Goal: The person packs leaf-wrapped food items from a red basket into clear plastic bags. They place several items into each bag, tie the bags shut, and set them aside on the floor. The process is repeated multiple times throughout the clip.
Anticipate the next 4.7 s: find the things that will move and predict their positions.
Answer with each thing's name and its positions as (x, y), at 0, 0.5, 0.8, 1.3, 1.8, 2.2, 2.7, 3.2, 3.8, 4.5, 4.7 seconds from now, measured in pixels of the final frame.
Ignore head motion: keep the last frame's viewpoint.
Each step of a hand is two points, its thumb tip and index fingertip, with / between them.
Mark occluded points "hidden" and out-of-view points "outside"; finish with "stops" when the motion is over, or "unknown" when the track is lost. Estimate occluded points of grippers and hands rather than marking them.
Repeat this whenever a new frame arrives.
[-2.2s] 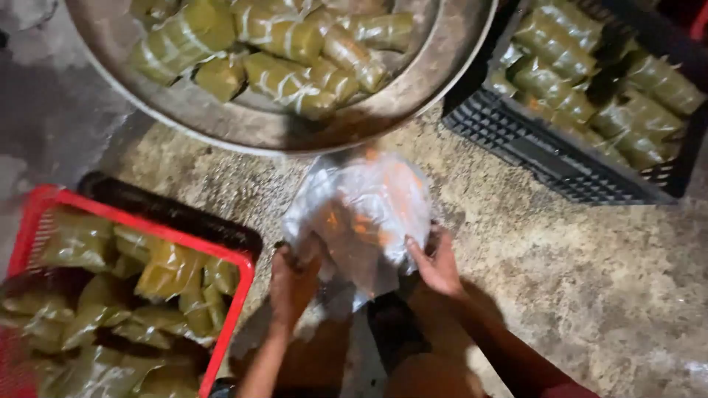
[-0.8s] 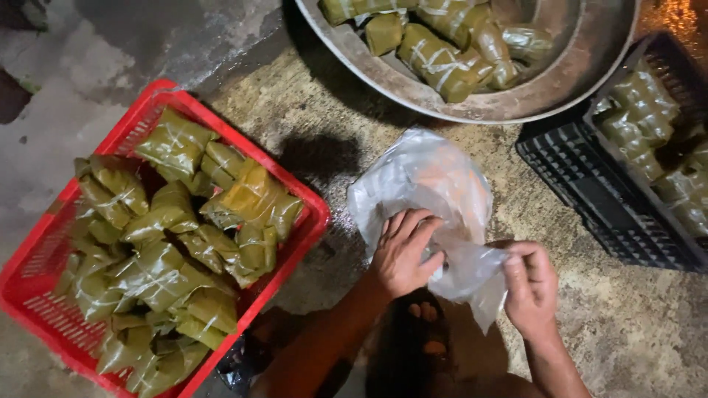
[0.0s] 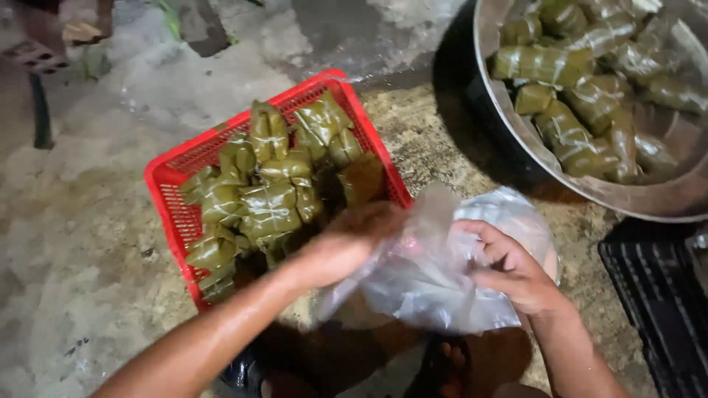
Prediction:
clear plastic bag: (415, 271) (269, 236) (13, 270) outside (18, 243) (34, 260) (18, 274) (19, 290) outside outside (47, 280)
leaf-wrapped parcel tied with string: (270, 210) (270, 210) (270, 210) (270, 210) (270, 210) (270, 210) (266, 197) (222, 175) (138, 260) (124, 251) (135, 241)
left hand: (386, 216)/(397, 238) (196, 258)/(210, 260) outside outside outside (8, 297)/(17, 289) (14, 266)/(30, 247) outside/(18, 272) outside outside (50, 316)/(69, 315)
right hand: (511, 273)/(454, 220) (329, 164)/(324, 129) (58, 260)/(51, 242) outside (67, 229)/(58, 222) (93, 236)/(82, 218) (237, 235)/(207, 197) (197, 219)/(183, 170) (87, 256)/(146, 241) (104, 279)/(113, 240) (104, 263)/(135, 226)

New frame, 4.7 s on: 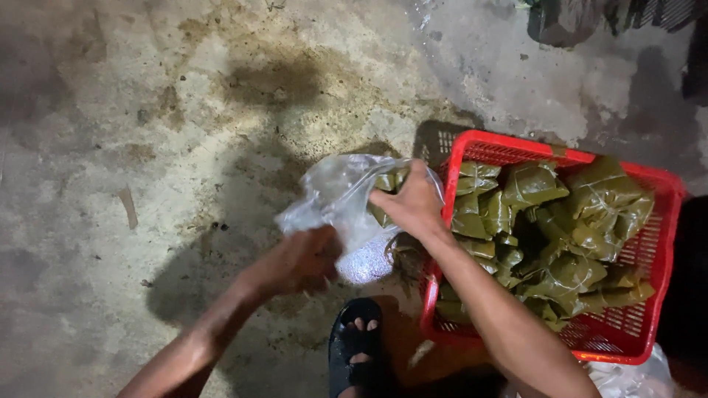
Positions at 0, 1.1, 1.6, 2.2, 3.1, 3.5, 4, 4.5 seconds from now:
clear plastic bag: (343, 199) (373, 206) (367, 214) (347, 200) (359, 205) stops
leaf-wrapped parcel tied with string: (571, 279) (578, 281) (472, 230) (363, 202) (344, 214) stops
left hand: (332, 244)/(336, 249) (329, 204)/(320, 215) (327, 211)/(320, 216) (318, 207)/(310, 195) (345, 198)/(292, 162) (455, 276)/(464, 230) (474, 290)/(475, 272) (512, 290)/(518, 258)
right hand: (365, 199)/(399, 175) (597, 286)/(542, 256) (461, 256)/(490, 203) (340, 233)/(359, 199) (513, 265)/(520, 229) (453, 281)/(462, 237) (542, 214)/(569, 221) (637, 198)/(647, 196)

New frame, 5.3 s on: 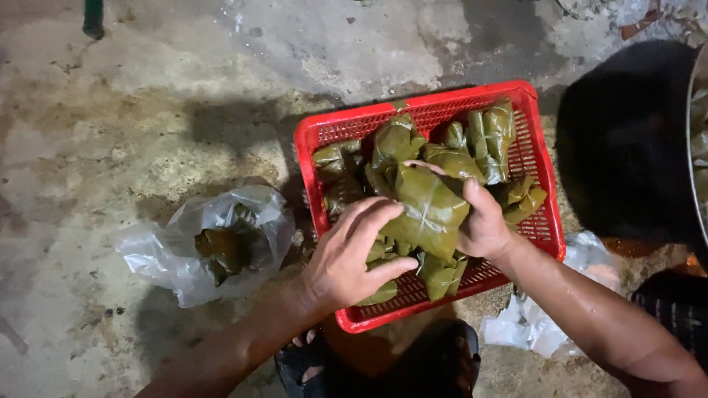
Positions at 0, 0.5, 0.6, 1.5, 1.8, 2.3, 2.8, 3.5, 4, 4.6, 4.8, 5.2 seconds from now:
leaf-wrapped parcel tied with string: (427, 210) (424, 223) (423, 222) (416, 225) (422, 209) (470, 172) (612, 144) (454, 216) (377, 174) (384, 214) (396, 221) (412, 234)
folded leaf-wrapped parcel: hidden hidden hidden hidden hidden hidden (540, 152) (493, 144) stops
white tying string: (424, 216) (423, 230) (418, 229) (395, 228) (380, 206) (397, 205) (466, 202) hidden hidden hidden hidden hidden
left hand: (412, 260)/(398, 201) (404, 233)/(410, 216) (405, 237)/(401, 219) (377, 226)/(370, 228) (361, 206)/(347, 209) (349, 216)/(343, 219) (334, 224)/(325, 219) (452, 232)/(439, 193) (382, 181)/(369, 169) (366, 194)/(376, 210) (375, 204)/(392, 244) (396, 242)/(397, 231)
right hand: (466, 177)/(417, 159) (461, 183)/(399, 189) (456, 185)/(403, 190) (440, 195)/(399, 175) (435, 194)/(417, 166) (508, 131)/(471, 134) (641, 111)/(584, 109) (478, 165)/(423, 183) (464, 216)/(455, 211) (406, 236)/(391, 166) (408, 246)/(389, 206) (409, 255)/(399, 217)

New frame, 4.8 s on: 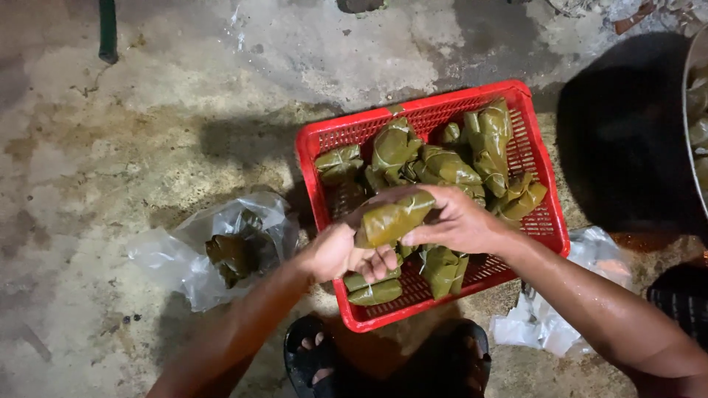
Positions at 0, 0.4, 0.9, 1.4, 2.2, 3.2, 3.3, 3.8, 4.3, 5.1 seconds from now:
clear plastic bag: (215, 249) (215, 249) (215, 249) (215, 249) (215, 249) (230, 248) (229, 249) (224, 247) (219, 250) (229, 247)
leaf-wrapped parcel tied with string: (395, 218) (409, 229) (410, 229) (429, 222) (421, 199) (221, 233) (223, 232) (235, 229) hidden hidden
left hand: (374, 201)/(392, 241) (394, 235)/(394, 224) (395, 234)/(393, 230) (383, 231)/(382, 190) (374, 244)/(362, 241) (256, 303)/(238, 255) (255, 303)/(237, 255) (254, 300)/(233, 253) (264, 252)/(248, 217) (261, 266)/(225, 207)
right hand: (407, 240)/(386, 202) (410, 250)/(398, 213) (410, 263)/(398, 226) (441, 224)/(418, 202) (449, 172)/(398, 173) (225, 256)/(241, 227) (231, 254)/(248, 229) (252, 259)/(265, 236) (271, 217)/(277, 202) (267, 245)/(266, 191)

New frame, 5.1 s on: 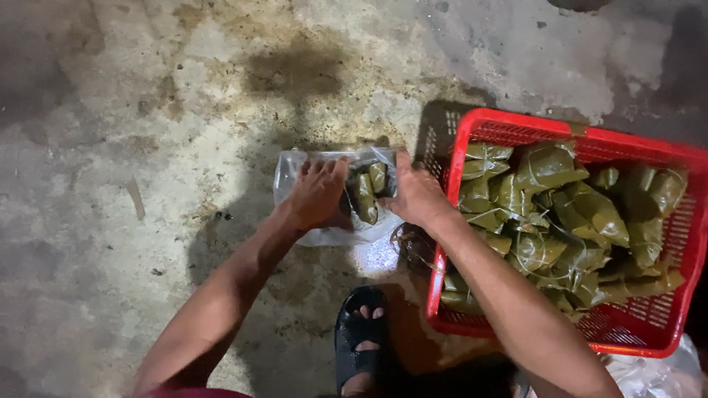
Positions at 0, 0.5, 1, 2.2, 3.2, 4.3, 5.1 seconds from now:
clear plastic bag: (341, 197) (342, 200) (345, 198) (338, 199) (345, 186) (330, 183) (329, 194)
leaf-wrapped parcel tied with string: (378, 177) (375, 176) (381, 171) (369, 180) (366, 191) hidden hidden
leaf-wrapped parcel tied with string: (364, 199) (364, 199) (364, 199) hidden (350, 206) hidden hidden
left hand: (354, 226)/(346, 156) (378, 180)/(360, 173) (372, 191)/(368, 181) (361, 198)/(365, 159) (335, 211)/(334, 172) (398, 198)/(388, 195) (376, 204)/(374, 202)
right hand: (378, 211)/(398, 158) (370, 194)/(398, 152) (376, 189)/(409, 155) (361, 205)/(389, 166) (394, 204)/(387, 178) (417, 193)/(412, 184) (424, 181)/(419, 173)

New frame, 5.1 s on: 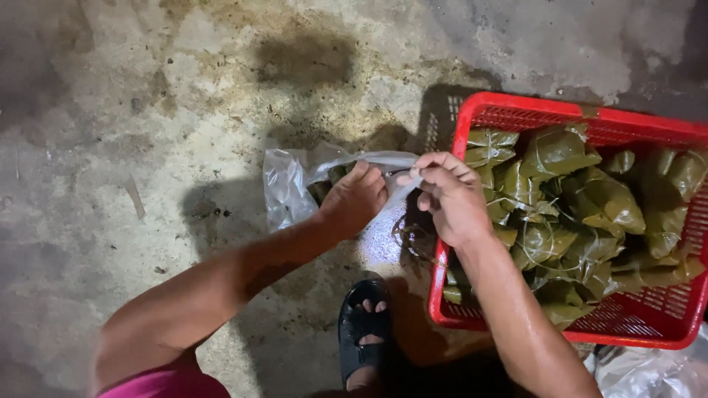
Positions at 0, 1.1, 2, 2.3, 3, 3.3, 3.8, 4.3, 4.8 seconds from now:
clear plastic bag: (326, 186) (313, 211) (292, 219) (294, 224) (288, 216) (294, 210) (312, 201) (333, 197) (307, 202)
leaf-wrapped parcel tied with string: hidden hidden (346, 204) (321, 212) hidden hidden hidden hidden hidden
leaf-wrapped parcel tied with string: hidden hidden (328, 210) (301, 221) hidden hidden hidden hidden hidden
leaf-wrapped parcel tied with string: hidden hidden (290, 222) (278, 235) hidden hidden hidden hidden hidden
left hand: (377, 194)/(374, 192) (327, 219)/(329, 191) (207, 249)/(202, 248) (226, 264)/(221, 229) (342, 229)/(340, 209) (330, 222)/(331, 218) (321, 235)/(328, 215) (340, 209)/(327, 186) (330, 222)/(325, 217)
right hand: (423, 170)/(418, 162) (383, 206)/(375, 195) (377, 216)/(374, 203) (363, 229)/(356, 212) (338, 244)/(337, 215) (350, 236)/(324, 192) (339, 189)/(329, 195) (327, 221)/(322, 223) (328, 218)/(320, 209)

